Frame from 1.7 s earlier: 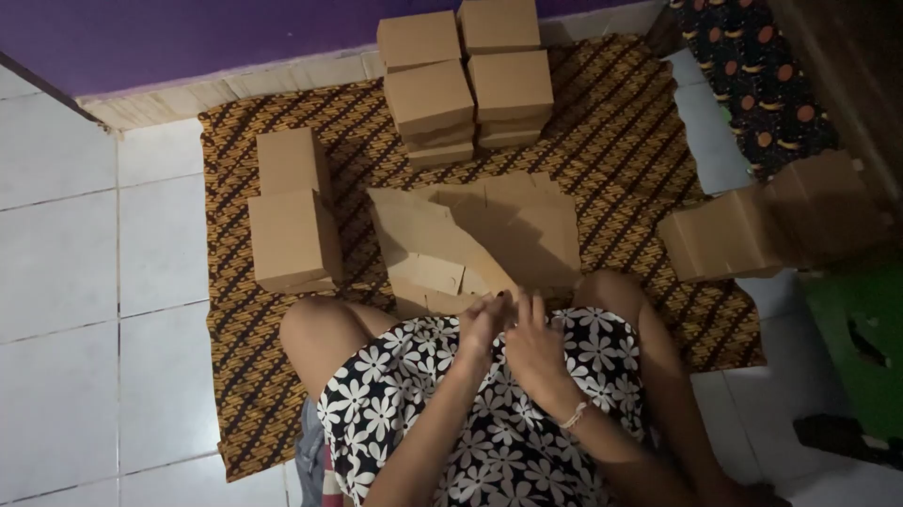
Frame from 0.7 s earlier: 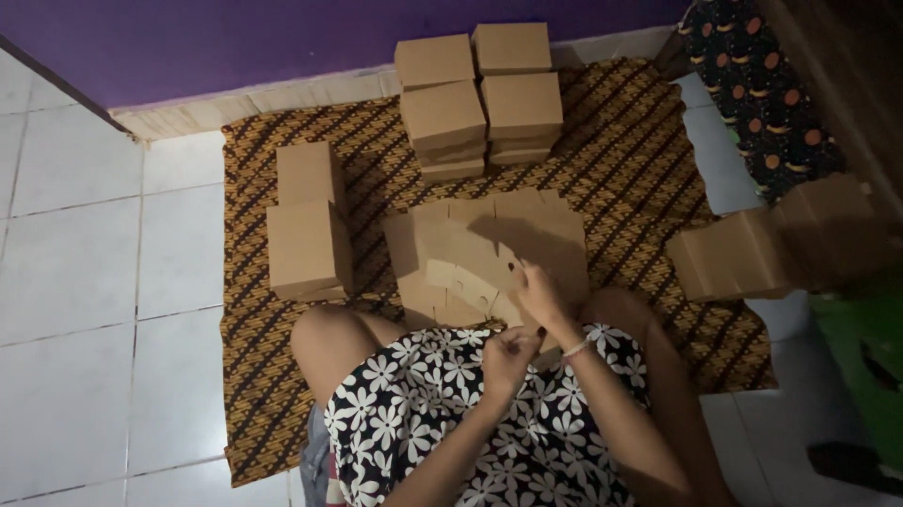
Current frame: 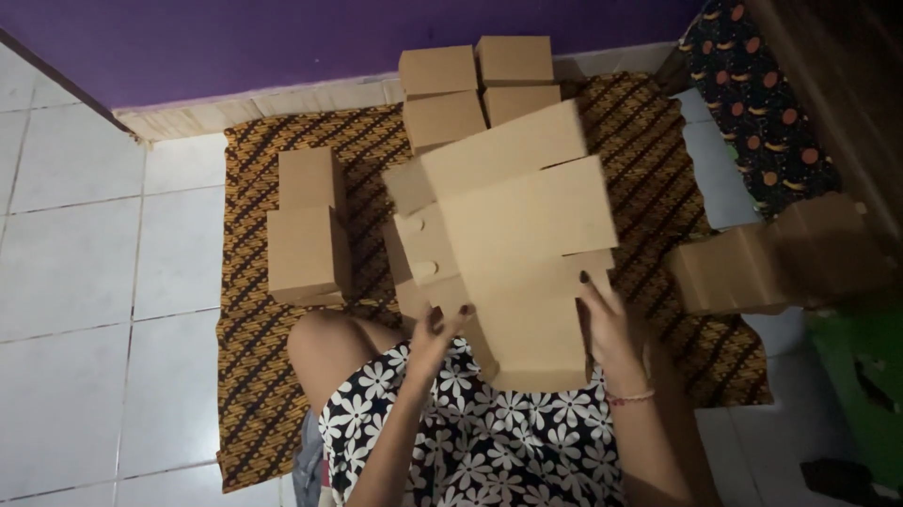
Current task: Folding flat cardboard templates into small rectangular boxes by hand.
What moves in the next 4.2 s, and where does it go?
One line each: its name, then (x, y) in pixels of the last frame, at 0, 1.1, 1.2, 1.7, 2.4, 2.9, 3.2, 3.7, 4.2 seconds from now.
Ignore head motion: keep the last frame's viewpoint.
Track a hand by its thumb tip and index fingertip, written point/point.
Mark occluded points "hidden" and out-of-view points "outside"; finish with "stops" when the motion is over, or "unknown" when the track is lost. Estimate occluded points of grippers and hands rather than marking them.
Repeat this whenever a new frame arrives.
brown cardboard box template: (511, 242) (513, 281) (513, 281) (506, 276) (534, 279) (504, 284) (489, 284) (492, 288) (507, 297)
left hand: (474, 311)/(443, 300) (447, 351)/(464, 306) (435, 347)/(461, 307) (446, 310)/(425, 282) (464, 312)/(448, 314) (453, 305)/(441, 293) (451, 323)/(439, 316) (442, 311)/(407, 307) (447, 266)/(474, 294)
right hand: (576, 273)/(573, 264) (563, 240)/(580, 165) (567, 239)/(566, 183) (560, 283)/(558, 278) (625, 267)/(625, 259) (655, 289)/(656, 256) (623, 279)/(607, 240) (579, 265)/(575, 252) (552, 287)/(546, 286)

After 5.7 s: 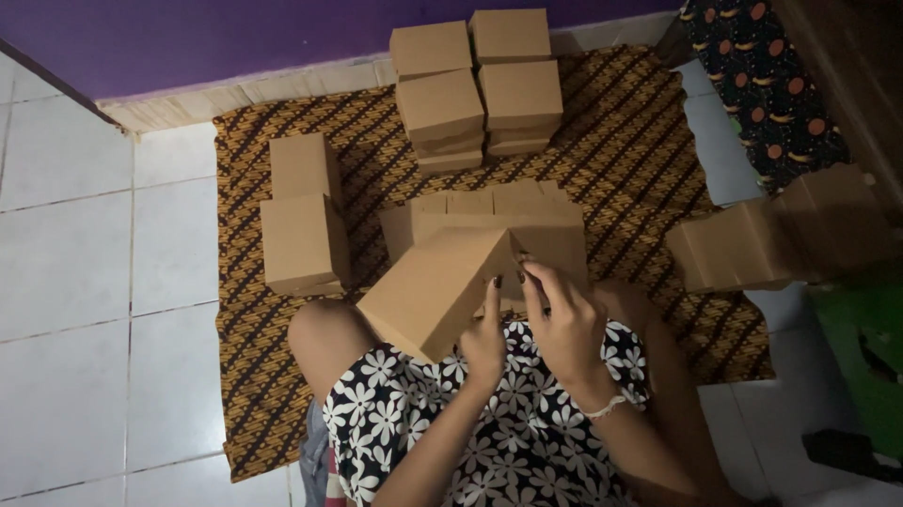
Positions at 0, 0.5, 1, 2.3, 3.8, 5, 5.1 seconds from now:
left hand: (504, 300)/(472, 281) (510, 296)/(486, 280) (510, 313)/(499, 297) (510, 312)/(512, 297) (506, 329)/(500, 308) (506, 302)/(505, 312) (503, 300)/(508, 321)
right hand: (523, 270)/(523, 264) (527, 274)/(527, 271) (527, 275)/(526, 272) (521, 283)/(520, 280) (513, 283)/(517, 291) (502, 276)/(513, 284) (501, 277)/(511, 286)

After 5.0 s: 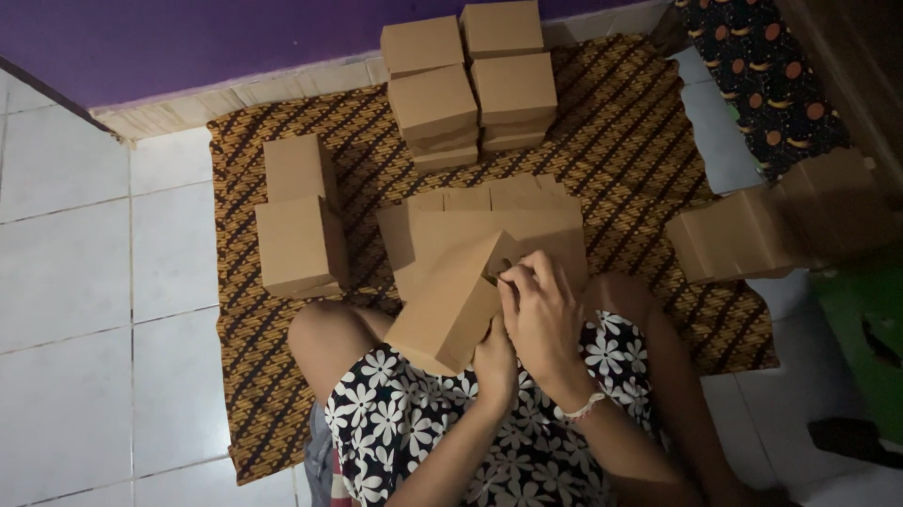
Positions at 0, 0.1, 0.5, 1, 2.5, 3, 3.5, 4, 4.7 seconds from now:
left hand: (503, 302)/(503, 312) (500, 300)/(507, 321) (484, 287)/(497, 332) (504, 311)/(498, 316) (434, 336)/(437, 320) (425, 347)/(431, 330) (428, 344)/(436, 327) (434, 338)/(445, 322) (474, 304)/(488, 288)
right hand: (497, 276)/(508, 284) (496, 277)/(507, 286) (497, 279)/(502, 290) (496, 279)/(502, 286) (503, 279)/(507, 279) (501, 278)/(507, 281) (496, 279)/(494, 272) (495, 278)/(492, 279) (481, 292)/(469, 273)

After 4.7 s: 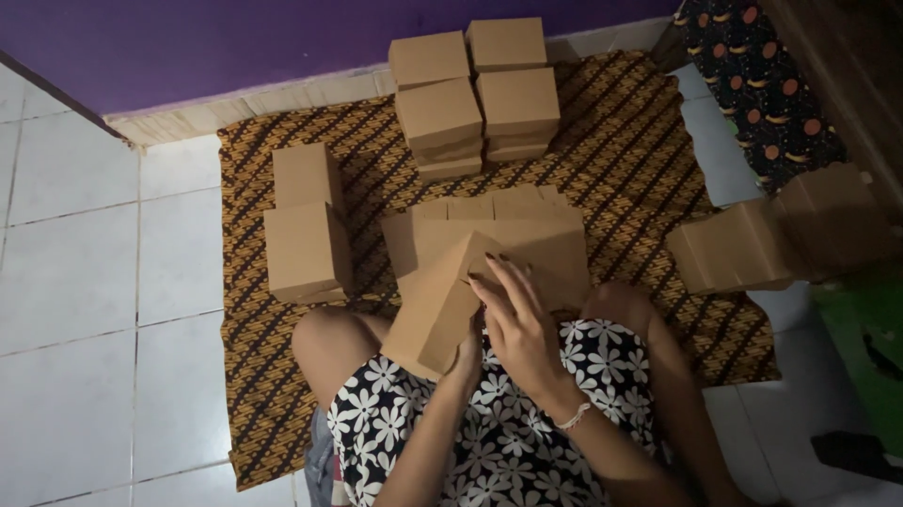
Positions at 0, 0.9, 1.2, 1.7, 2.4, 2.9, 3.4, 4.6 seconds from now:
brown cardboard box template: (443, 303) (462, 291) (463, 286) (480, 312) (478, 316) (481, 316) (492, 290) (519, 293)
left hand: (477, 309)/(491, 294) (445, 283)/(457, 286) (432, 281)/(445, 271) (423, 291)/(441, 287) (500, 332)/(494, 314) (500, 310)/(494, 340) (514, 314)/(514, 312) (540, 328)/(536, 323)
right hand: (486, 296)/(474, 278) (488, 371)/(471, 356) (502, 371)/(499, 352) (525, 304)/(534, 299) (519, 308)/(525, 291) (515, 348)/(513, 313) (502, 293)/(509, 271) (549, 272)/(551, 276)

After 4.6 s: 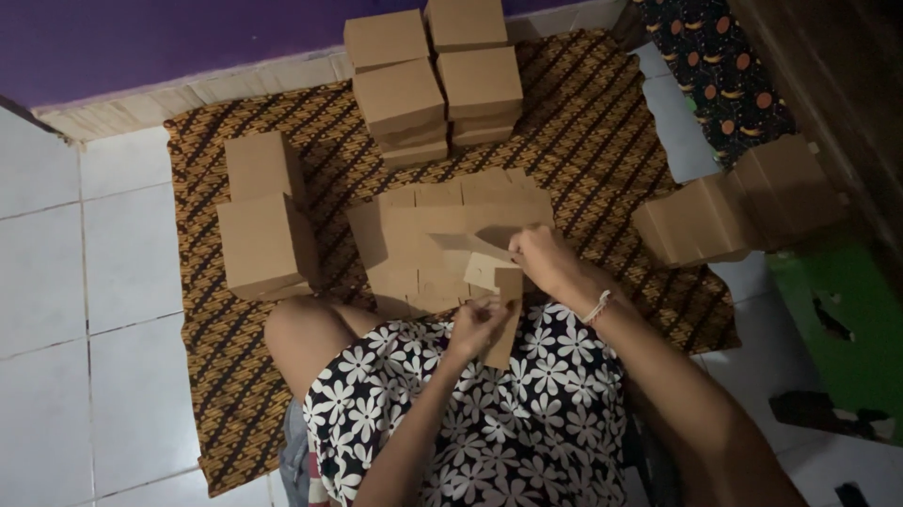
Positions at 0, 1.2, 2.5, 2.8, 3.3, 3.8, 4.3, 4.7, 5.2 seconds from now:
brown cardboard box template: (487, 279) (468, 272) (432, 266) (427, 262) stops
left hand: (509, 312)/(506, 307) (481, 266)/(494, 261) (448, 260)/(461, 253) (445, 260)/(458, 252) (441, 260)/(451, 249) (451, 278)/(453, 259) (450, 283)/(449, 255) (449, 280)/(450, 258) (445, 270)/(441, 257)
right hand: (515, 255)/(517, 260) (496, 243)/(503, 241) (452, 237)/(466, 235) (452, 240)/(465, 234) (452, 236)/(468, 238) (452, 243)/(463, 236) (461, 239)/(463, 233) (456, 241)/(461, 235) (458, 245)/(457, 241)

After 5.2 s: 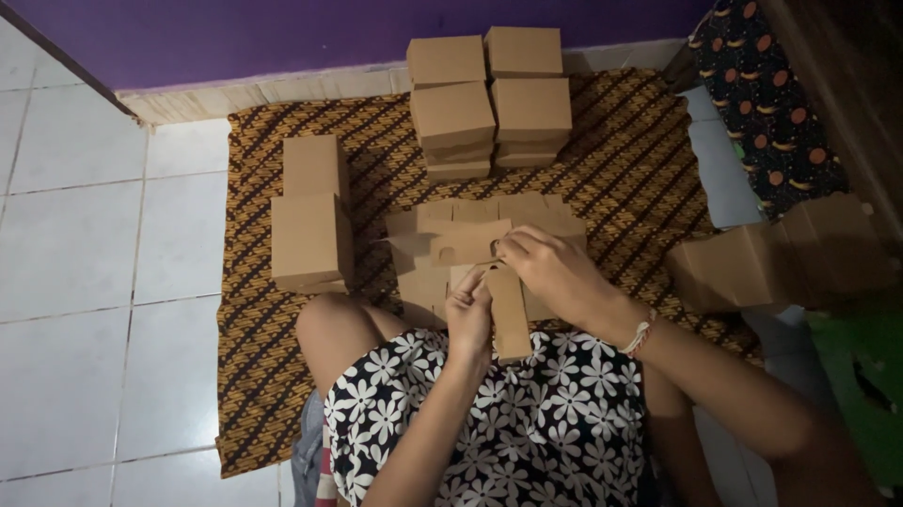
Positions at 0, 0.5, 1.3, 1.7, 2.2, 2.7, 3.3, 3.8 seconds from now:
brown cardboard box template: (471, 268) (473, 268) (486, 290) (485, 288) (477, 277) stops
left hand: (487, 280)/(483, 267) (490, 285)/(488, 267) (493, 282)/(510, 284) (488, 277)/(506, 287) (497, 276)/(493, 263) (504, 281)/(501, 268) (498, 288)/(492, 272) (485, 282)/(499, 280)
right hand: (506, 258)/(506, 253) (498, 258)/(504, 256) (492, 257)/(507, 258) (495, 255)/(506, 255) (510, 251)/(512, 253) (516, 254)/(518, 255) (512, 265)/(515, 268) (517, 291)/(511, 280)

